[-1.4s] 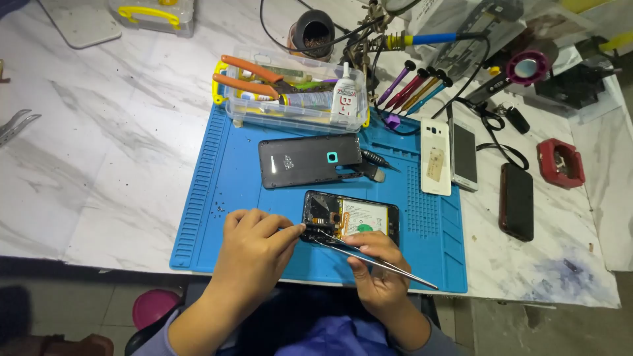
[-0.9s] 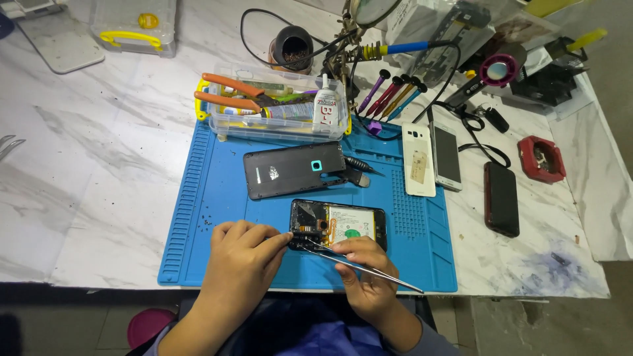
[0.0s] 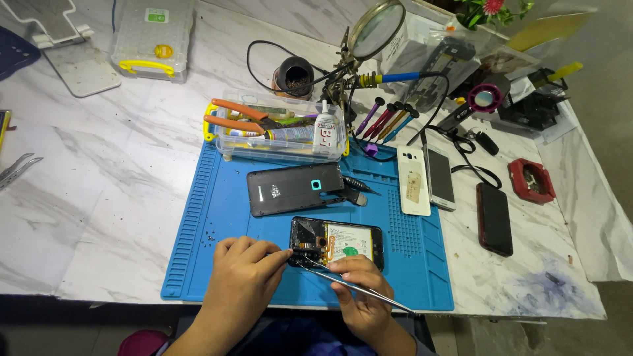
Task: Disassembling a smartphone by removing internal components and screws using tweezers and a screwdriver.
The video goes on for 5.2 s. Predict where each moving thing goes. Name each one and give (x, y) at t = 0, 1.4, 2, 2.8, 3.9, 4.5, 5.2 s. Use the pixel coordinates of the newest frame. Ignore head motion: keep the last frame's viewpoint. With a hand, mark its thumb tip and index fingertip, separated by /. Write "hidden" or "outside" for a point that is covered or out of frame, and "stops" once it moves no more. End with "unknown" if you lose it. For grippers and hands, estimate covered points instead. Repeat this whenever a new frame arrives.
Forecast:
curved metal tweezers: (356, 287) (360, 295) (358, 294) (348, 294) (345, 276) (353, 246) (345, 229)
left hand: (286, 260)/(289, 255) (285, 261)/(288, 255) (284, 260)/(288, 254) (281, 257)/(286, 250) (275, 252)/(283, 251) stops
right hand: (335, 285)/(343, 278) (337, 287)/(346, 284) (334, 288)/(343, 282) (323, 290)/(332, 285) (314, 275)/(321, 266) (330, 262)/(337, 249) (324, 248)/(333, 237)

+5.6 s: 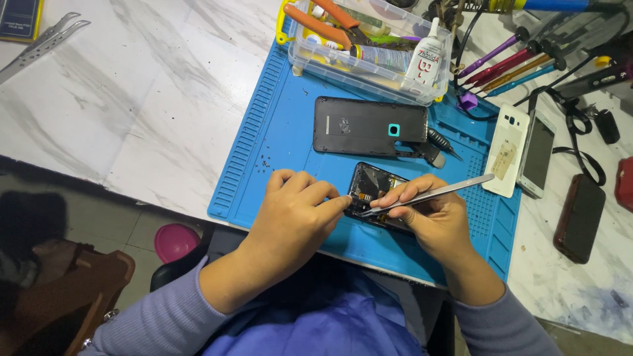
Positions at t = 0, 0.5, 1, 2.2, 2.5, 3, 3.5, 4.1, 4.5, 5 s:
curved metal tweezers: (427, 195) (428, 198) (426, 199) (424, 198) (427, 197) (445, 254) (426, 257) (414, 243) (411, 246) (401, 261)
right hand: (392, 211)/(405, 201) (392, 215)/(403, 205) (390, 215)/(402, 205) (384, 210)/(395, 203) (388, 210)/(399, 204) (411, 231)/(420, 231) (396, 246)/(400, 238) (378, 231)/(383, 227) (376, 231)/(382, 227) (368, 235)/(375, 232)

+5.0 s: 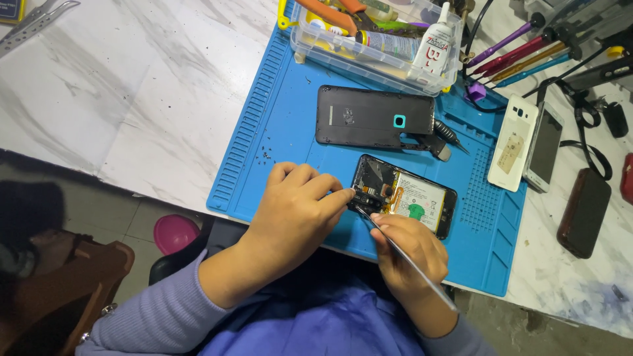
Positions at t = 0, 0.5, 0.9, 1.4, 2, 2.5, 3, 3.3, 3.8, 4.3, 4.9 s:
curved metal tweezers: (408, 258) (432, 227) (436, 205) (443, 213) (429, 233) (411, 252) (415, 248) (425, 235) (427, 227) (433, 213) (433, 199)
right hand: (374, 230)/(381, 228) (391, 216)/(394, 216) (396, 204)/(397, 208) (404, 209)/(404, 211) (390, 222)/(395, 217) (378, 228)/(385, 226) (380, 229)/(386, 222) (387, 223)/(391, 218) (386, 216)/(391, 214) (391, 209)/(395, 210) (392, 202)/(395, 205)

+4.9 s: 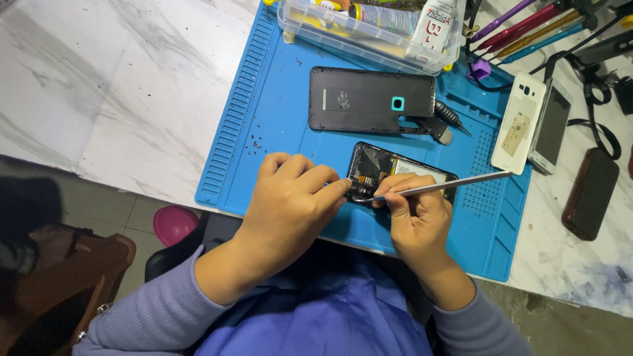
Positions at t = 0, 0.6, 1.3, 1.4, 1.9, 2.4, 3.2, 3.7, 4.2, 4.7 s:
curved metal tweezers: (433, 187) (432, 190) (429, 215) (427, 220) (409, 236) (434, 189) (438, 208) (427, 221) (433, 190) (435, 188)
left hand: (334, 180)/(343, 186) (338, 183)/(343, 186) (337, 183)/(345, 187) (336, 184)/(345, 186) (337, 183)/(342, 188) (340, 181)/(345, 185) (346, 187)/(347, 182) (343, 187)/(347, 183) (342, 182)/(345, 185) (346, 187)/(349, 182)
right hand: (389, 191)/(393, 194) (388, 194)/(391, 199) (387, 208)/(392, 203) (384, 211)/(392, 205) (373, 218)/(381, 213) (390, 190)/(394, 193) (395, 206)/(398, 201) (384, 211)/(390, 206) (388, 192)/(392, 194) (390, 191)/(391, 193)

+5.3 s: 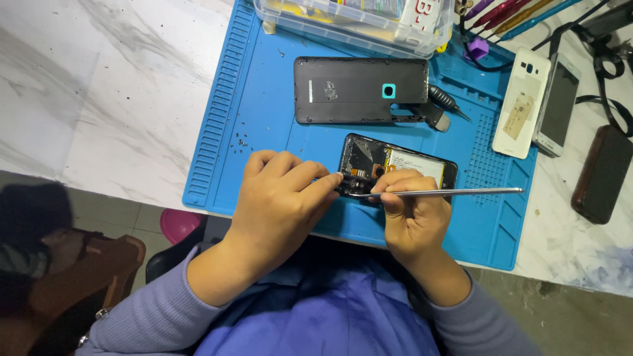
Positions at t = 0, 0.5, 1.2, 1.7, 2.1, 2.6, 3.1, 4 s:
curved metal tweezers: (435, 193) (422, 206) (416, 214) (410, 215) (420, 190) (423, 191) (423, 196) (424, 188)
right hand: (387, 193)/(390, 195) (380, 199)/(381, 196) (374, 205)/(378, 199) (371, 206)/(377, 205) (378, 190)/(377, 192) (376, 191)/(382, 193) (375, 194)/(380, 193) (378, 187)/(382, 191)

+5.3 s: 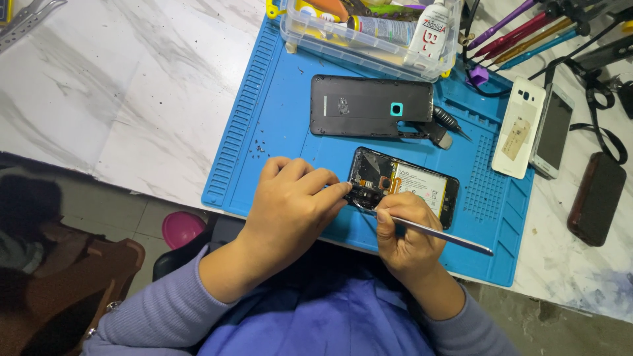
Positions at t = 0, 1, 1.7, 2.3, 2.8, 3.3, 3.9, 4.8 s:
curved metal tweezers: (422, 228) (430, 217) (402, 250) (422, 236) (420, 235) (414, 243) (432, 191) (439, 206)
right hand: (382, 213)/(388, 213) (389, 208)/(393, 208) (371, 226)/(381, 221) (381, 221)/(390, 215) (384, 219)/(390, 214) (379, 217)/(386, 220) (390, 192)/(395, 196) (395, 202)/(403, 202)

